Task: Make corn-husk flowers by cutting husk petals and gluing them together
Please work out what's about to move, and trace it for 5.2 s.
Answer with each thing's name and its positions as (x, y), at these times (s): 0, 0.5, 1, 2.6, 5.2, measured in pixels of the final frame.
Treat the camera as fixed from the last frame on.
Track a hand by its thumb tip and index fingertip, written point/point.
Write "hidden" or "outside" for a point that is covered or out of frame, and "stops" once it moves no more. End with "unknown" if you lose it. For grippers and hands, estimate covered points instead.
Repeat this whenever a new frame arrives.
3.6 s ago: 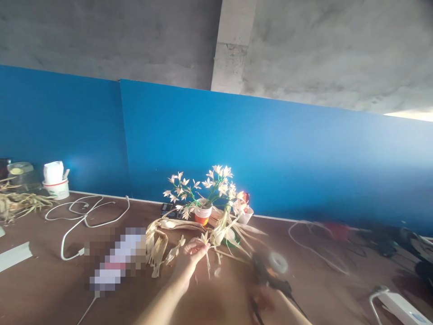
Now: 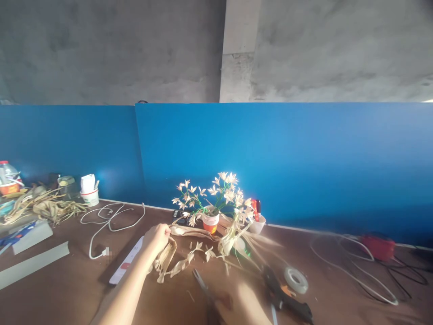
black-handled scissors: (208, 299) (208, 301) hidden (225, 264) (222, 269)
left hand: (166, 234)/(169, 237) (184, 239)/(186, 245) (207, 249)/(212, 252) (169, 229)/(168, 231) unknown
right hand: (222, 300)/(216, 299) (221, 322)/(212, 301) unknown

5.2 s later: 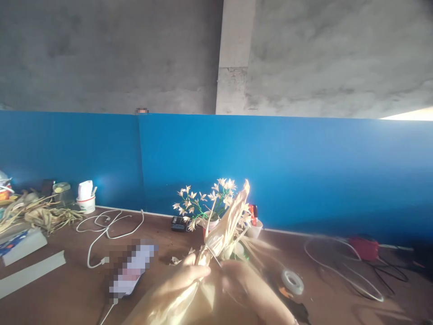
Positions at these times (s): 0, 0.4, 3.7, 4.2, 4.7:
black-handled scissors: (223, 273) (222, 269) (222, 284) (228, 278) (225, 289)
long dried corn husk bundle: hidden (192, 278) (140, 315) (193, 264) (201, 278)
pointed corn husk end: hidden (231, 217) (187, 229) stops
right hand: (220, 282)/(214, 275) (219, 279)/(213, 274) (215, 273)/(212, 272) (232, 293)/(227, 286) (226, 302)/(221, 285)

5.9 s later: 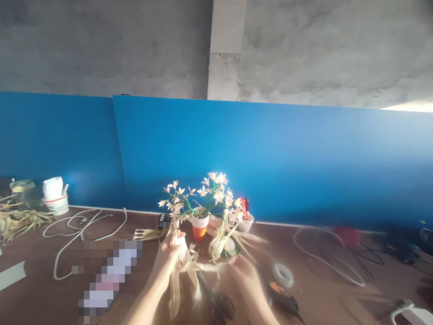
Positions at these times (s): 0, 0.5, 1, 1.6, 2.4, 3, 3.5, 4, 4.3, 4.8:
long dried corn husk bundle: (181, 273) (184, 277) (167, 282) (144, 289) stops
single pale corn husk strip: (206, 266) (201, 253) (215, 274) (215, 266) (217, 266) (228, 255) (212, 255) (207, 255) (192, 249) (179, 239)
left hand: (185, 245)/(185, 235) (194, 241)/(191, 239) unknown
right hand: (227, 263)/(230, 269) (212, 274)/(214, 258) (233, 264)/(229, 269) (223, 267)/(226, 255) (225, 269)/(227, 279) (226, 269)/(224, 275) (217, 266)/(215, 268) (219, 266)/(218, 266) (225, 315)/(214, 300) (215, 288)/(215, 284)

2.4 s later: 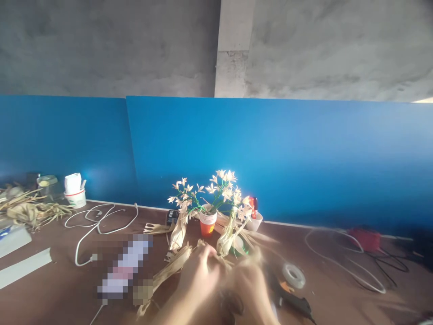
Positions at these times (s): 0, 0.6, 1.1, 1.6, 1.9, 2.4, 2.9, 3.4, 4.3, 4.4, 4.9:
black-handled scissors: (228, 302) (228, 302) (228, 302) (228, 302) (228, 302) (228, 286) (221, 266) (222, 269) (221, 271) (221, 271) (219, 275)
single pale corn husk strip: (224, 262) (235, 251) (220, 250) (214, 250) (199, 243) (187, 233) (201, 242) (201, 243) (200, 244) stops
left hand: (213, 265)/(217, 258) (184, 241)/(182, 234) (228, 261)/(227, 266) (222, 254)/(221, 259) (203, 237)/(202, 246) (196, 232)/(194, 234) (209, 242)/(207, 243) (210, 244)/(207, 243) unknown
right hand: (233, 265)/(234, 274) (233, 264)/(232, 270) (224, 261)/(223, 263) (227, 261)/(225, 262) (232, 310)/(221, 294) (223, 283)/(222, 279) (220, 278)/(211, 270) (222, 277)/(216, 273) (217, 280)/(216, 277) (217, 282)/(216, 278) (217, 286)/(215, 284)

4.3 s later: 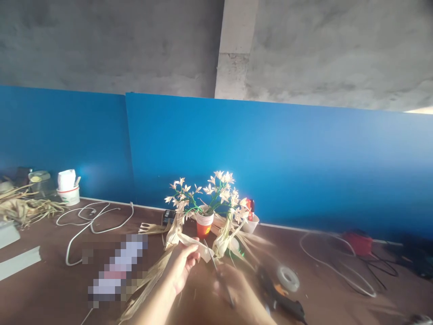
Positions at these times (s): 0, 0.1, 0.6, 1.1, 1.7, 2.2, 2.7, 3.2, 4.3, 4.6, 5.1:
black-handled scissors: (219, 274) (219, 275) (218, 278) (216, 284) (215, 286) (216, 286) (221, 282) stops
right hand: (213, 283)/(211, 279) (213, 285)/(211, 281) (212, 289)/(210, 286) (215, 299)/(215, 294) (215, 301)/(215, 296) (214, 304)/(214, 298) (214, 295)/(215, 290) (215, 295)/(214, 285) (213, 292)/(215, 287) (213, 291)/(216, 283) (213, 289)/(215, 282)

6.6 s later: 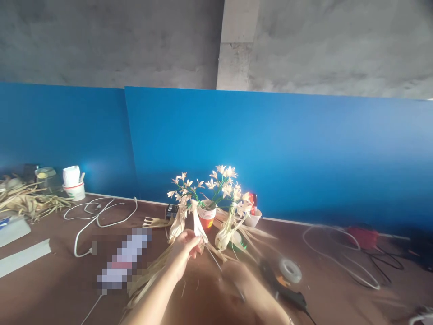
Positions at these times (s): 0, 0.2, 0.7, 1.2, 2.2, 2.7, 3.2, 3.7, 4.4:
black-handled scissors: (224, 273) (225, 272) (224, 269) (224, 270) (225, 270) (231, 262) (231, 257) (221, 265) (221, 264)
single pale corn husk strip: (199, 227) (204, 227) (208, 230) (206, 232) (215, 240) (219, 244) (208, 242) (198, 236) (196, 237)
left hand: (203, 237)/(198, 239) (205, 238)/(202, 238) (210, 246)/(206, 245) (209, 249)/(203, 245) unknown
right hand: (215, 284)/(219, 281) (218, 273)/(221, 276) (220, 269)/(221, 274) (216, 277)/(220, 276) (218, 280)/(221, 281) (219, 261)/(225, 258) (217, 261)/(224, 260) (215, 273)/(208, 270) (209, 272)/(218, 278)

